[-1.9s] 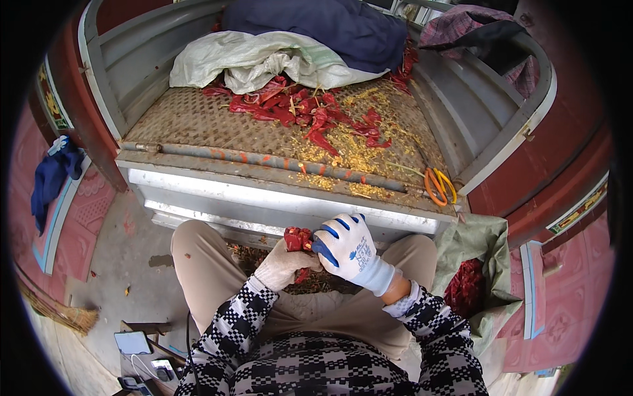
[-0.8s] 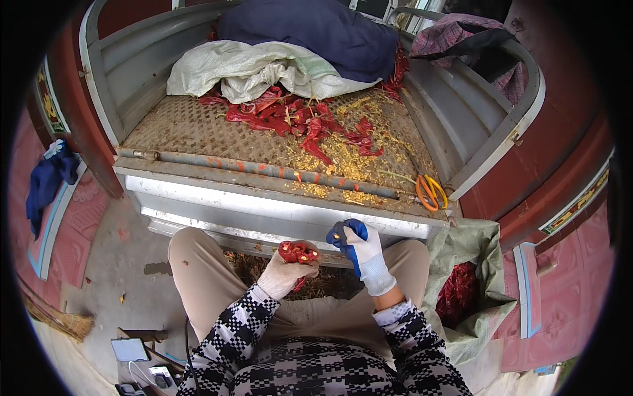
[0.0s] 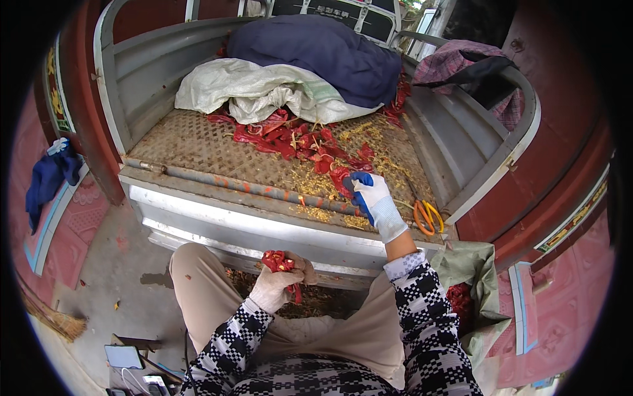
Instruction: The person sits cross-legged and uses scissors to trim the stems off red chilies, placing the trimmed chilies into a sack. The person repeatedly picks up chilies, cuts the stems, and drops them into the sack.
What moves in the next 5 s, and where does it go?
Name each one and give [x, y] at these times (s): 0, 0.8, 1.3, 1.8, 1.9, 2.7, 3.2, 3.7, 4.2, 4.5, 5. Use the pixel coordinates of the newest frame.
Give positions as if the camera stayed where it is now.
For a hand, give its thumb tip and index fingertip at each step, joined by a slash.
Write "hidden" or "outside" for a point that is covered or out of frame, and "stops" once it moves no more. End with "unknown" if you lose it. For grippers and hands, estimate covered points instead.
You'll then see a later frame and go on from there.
bunch of red chilies: [279, 263] [279, 260] [288, 262] [294, 265] [293, 266] [288, 263] [275, 258] [278, 257] [287, 263] [288, 266] [299, 277]
long red chili: [340, 182] [303, 260] [305, 270] [312, 274] [312, 274] hidden hidden hidden hidden hidden hidden
long red chili: hidden [336, 175] [336, 175] [336, 175] [336, 175] [340, 169] [327, 219] [297, 265] [302, 270] [307, 270] [318, 282]
left hand: [301, 276]/[299, 269] [301, 268]/[296, 256] [307, 278]/[307, 263] [309, 282]/[306, 266] [308, 282]/[307, 264] [304, 285]/[306, 262] [290, 269]/[293, 256] [296, 274]/[295, 257] [309, 283]/[308, 270] [310, 286]/[307, 271] [317, 295]/[316, 277]
right hand: [348, 180]/[346, 180] [311, 279]/[310, 267] [311, 275]/[307, 256] [335, 249]/[325, 246] [342, 245]/[330, 241] [346, 182]/[356, 168] [346, 239]/[352, 227] [312, 271]/[316, 253] [310, 267]/[310, 254] [316, 252]/[309, 255] [338, 255]/[330, 261]

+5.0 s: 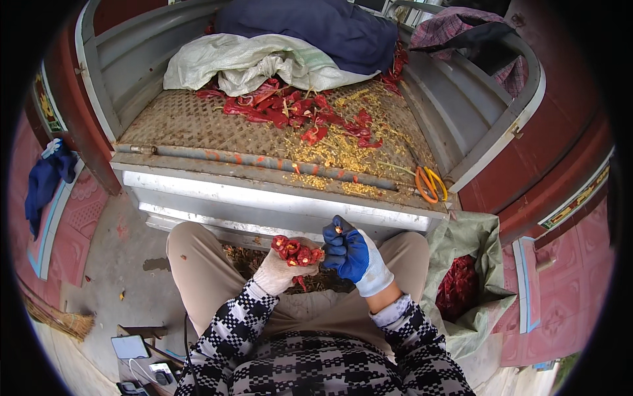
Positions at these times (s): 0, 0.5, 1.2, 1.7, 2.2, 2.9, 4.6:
bunch of red chilies: [296, 251] [280, 240] [273, 236] [282, 236] [281, 236] [282, 238] [382, 262]
small red chili: hidden hidden [326, 200] [300, 236] hidden hidden hidden
left hand: [315, 269]/[314, 251] [303, 259]/[303, 243] [301, 250]/[296, 231] [307, 248]/[304, 231] [304, 250]/[305, 241] [303, 254]/[304, 254] [349, 305]/[354, 256]
right hand: [335, 226]/[328, 233] [321, 154]/[338, 139] [331, 189]/[339, 192] [308, 232]/[313, 229] [310, 248]/[309, 237] [308, 246]/[304, 228] [378, 271]/[393, 244]

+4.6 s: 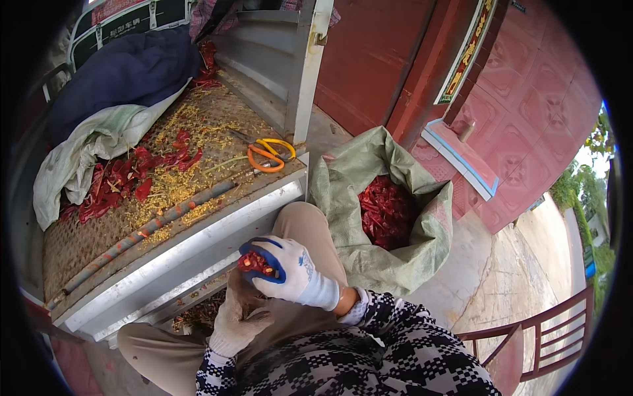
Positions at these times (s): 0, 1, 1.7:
curved red chili: [190, 161] [195, 161] [181, 173]
left hand: [268, 315]/[241, 270] [206, 295]/[206, 276] [200, 291]/[201, 275]
right hand: [259, 275]/[255, 241] [205, 161]/[206, 149] [197, 176]/[198, 166]

